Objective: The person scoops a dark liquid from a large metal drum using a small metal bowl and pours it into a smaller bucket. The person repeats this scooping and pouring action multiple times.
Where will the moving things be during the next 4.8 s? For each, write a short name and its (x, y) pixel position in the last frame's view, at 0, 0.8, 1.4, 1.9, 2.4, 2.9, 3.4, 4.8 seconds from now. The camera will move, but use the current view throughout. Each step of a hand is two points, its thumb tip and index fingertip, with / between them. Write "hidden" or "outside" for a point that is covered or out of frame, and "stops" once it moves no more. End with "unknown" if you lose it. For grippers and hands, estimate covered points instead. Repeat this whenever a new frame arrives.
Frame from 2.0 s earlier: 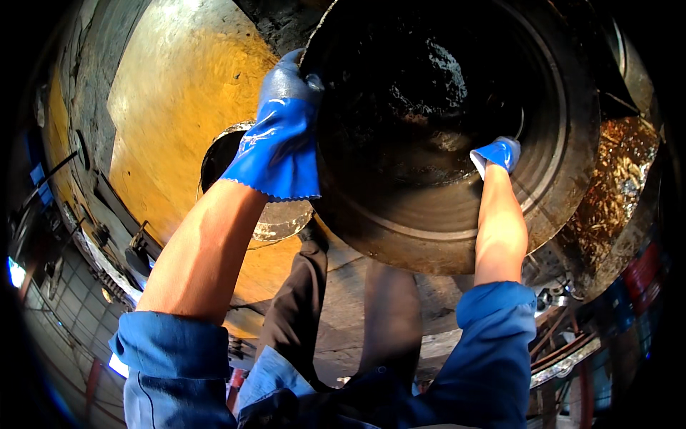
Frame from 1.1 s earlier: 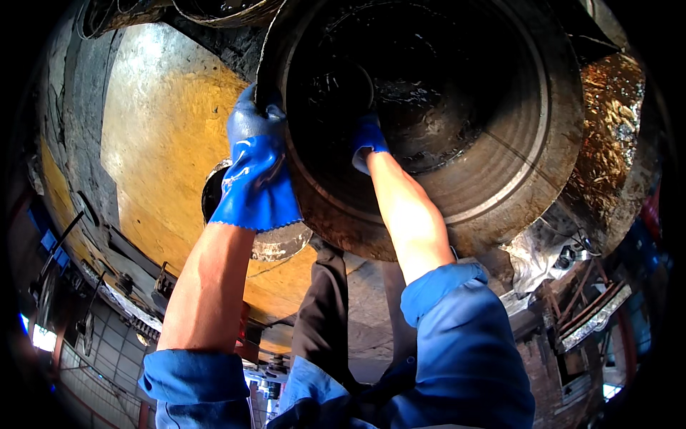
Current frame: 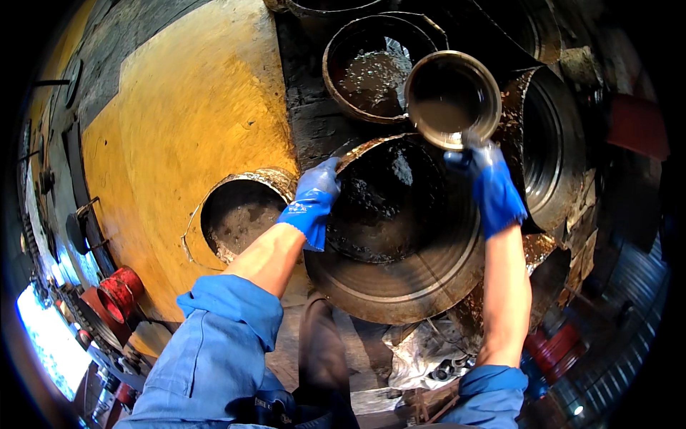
small metal bowl: (452, 100) (422, 63) (413, 205) (410, 201) (353, 167) (334, 208) (410, 207) (480, 81)
left hand: (335, 177)/(336, 161) (333, 179)/(339, 159) (328, 173)/(330, 154) (316, 168)/(318, 153) (320, 163)/(319, 152) (327, 167)/(326, 153) (334, 174)/(334, 158) (335, 180)/(339, 160)
right hand: (469, 130)/(460, 134) (445, 94)/(454, 90) (412, 228)/(408, 226) (408, 206)/(408, 205) (343, 196)/(352, 187) (339, 224)/(332, 226) (424, 232)/(415, 233) (473, 114)/(462, 113)

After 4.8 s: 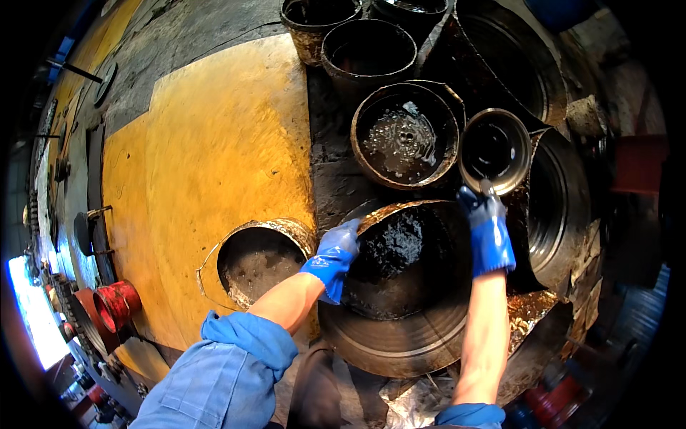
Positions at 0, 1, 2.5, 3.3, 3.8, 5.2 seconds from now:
small metal bowl: (494, 151) (428, 275) (436, 255) (434, 133) (481, 147) (351, 264)
left hand: (355, 238)/(360, 220) (343, 225)/(345, 214) (352, 234)/(355, 218) (354, 237)/(356, 221) (351, 236)/(353, 221) (345, 224)/(348, 209)
right hand: (486, 183)/(476, 182) (416, 282)/(415, 283) (448, 281)/(439, 283) (452, 159)/(457, 158) (471, 187)/(472, 189) (353, 287)/(352, 287)

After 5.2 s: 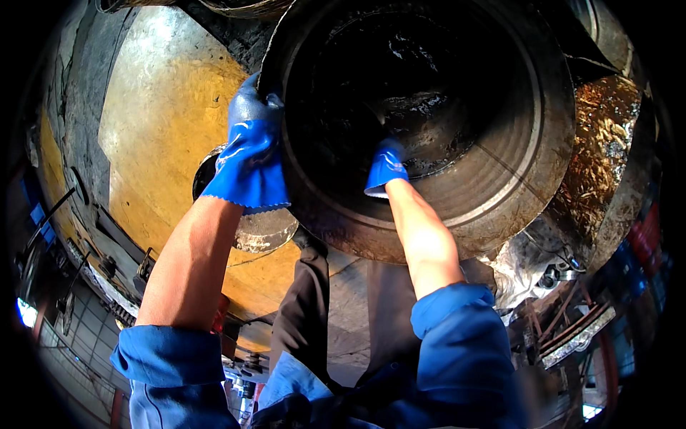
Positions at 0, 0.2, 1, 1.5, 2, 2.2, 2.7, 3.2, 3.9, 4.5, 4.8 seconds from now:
small metal bowl: (359, 127) (344, 133) (394, 83) outside outside outside (448, 39) (444, 83) (356, 94) (387, 159) (412, 145)
left hand: (272, 89)/(267, 73) (275, 86)/(268, 73) (288, 96)/(281, 74) (293, 97)/(288, 74) (291, 100)/(285, 75) (293, 96)/(287, 75) (287, 96)/(280, 75) (276, 89)/(270, 75) (273, 88)/(265, 71) (281, 90)/(273, 75) (291, 93)/(284, 72)
right hand: (377, 151)/(377, 153) (367, 161)/(369, 164) (441, 103)/(433, 115) outside outside outside (465, 76)/(452, 80) (450, 91)/(451, 91) (374, 105)/(379, 98) (408, 168)/(408, 179) (442, 157)/(441, 171)

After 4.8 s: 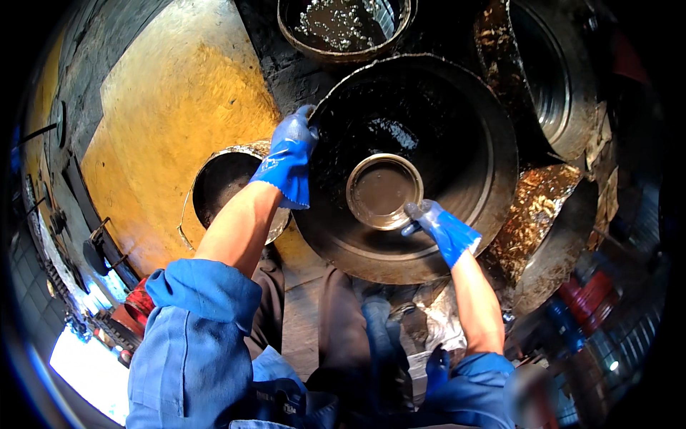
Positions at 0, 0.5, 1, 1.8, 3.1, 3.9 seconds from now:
small metal bowl: (385, 191) (415, 41) (364, 1) (429, 134) (329, 174) (376, 172)
right hand: (406, 204)/(402, 214) (451, 61)/(446, 75) (407, 25)/(415, 18) (437, 157)/(432, 158) (349, 182)/(350, 182) (400, 189)/(394, 196)

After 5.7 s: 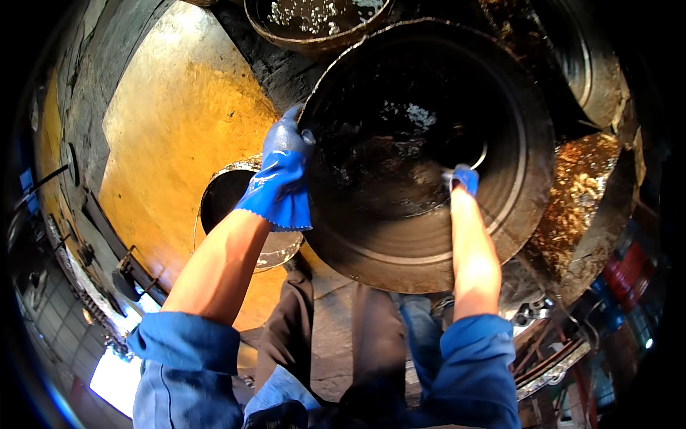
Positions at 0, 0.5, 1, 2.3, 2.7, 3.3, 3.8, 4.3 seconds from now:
small metal bowl: (461, 148) (417, 114) (337, 130) (425, 27) outside outside (448, 139) (411, 138)
left hand: (306, 130)/(303, 106) (301, 125)/(297, 108) (285, 121)/(281, 108) (313, 130)/(309, 112) (320, 130)/(316, 111) (312, 131)/(309, 113) (300, 131)/(301, 108) (298, 125)/(293, 107)
right hand: (450, 170)/(448, 171) (403, 116)/(407, 112) (357, 136)/(360, 136) (467, 55)/(456, 64) outside (444, 14)/(448, 20) (458, 165)/(458, 160) (405, 168)/(414, 158)

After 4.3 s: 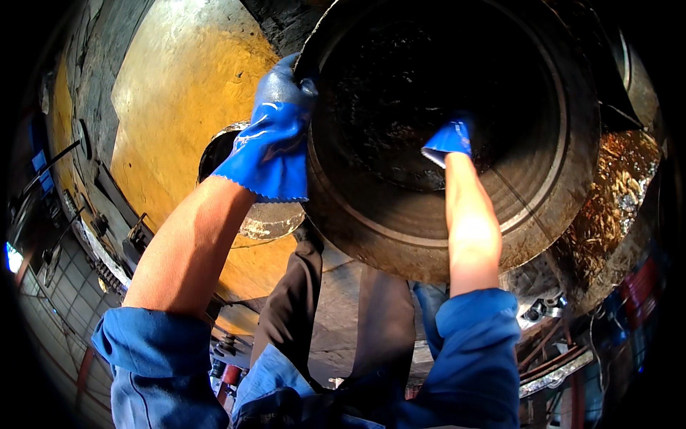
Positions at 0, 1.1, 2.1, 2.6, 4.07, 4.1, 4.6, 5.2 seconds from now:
small metal bowl: (442, 105) (421, 136) outside (474, 116) (381, 138) (383, 135) (436, 77) (485, 142)
left hand: (308, 77)/(303, 57) (326, 79)/(320, 58) (332, 80)/(329, 57) (329, 82)/(326, 58) (318, 75)/(316, 56) (321, 73)/(319, 55) (297, 79)/(297, 63) (310, 75)/(308, 60)
right hand: (434, 137)/(444, 127) (450, 160)/(443, 164) outside (492, 141)/(486, 144) (389, 143)/(393, 137) (394, 147)/(397, 142) (437, 75)/(445, 64) (497, 149)/(498, 130)

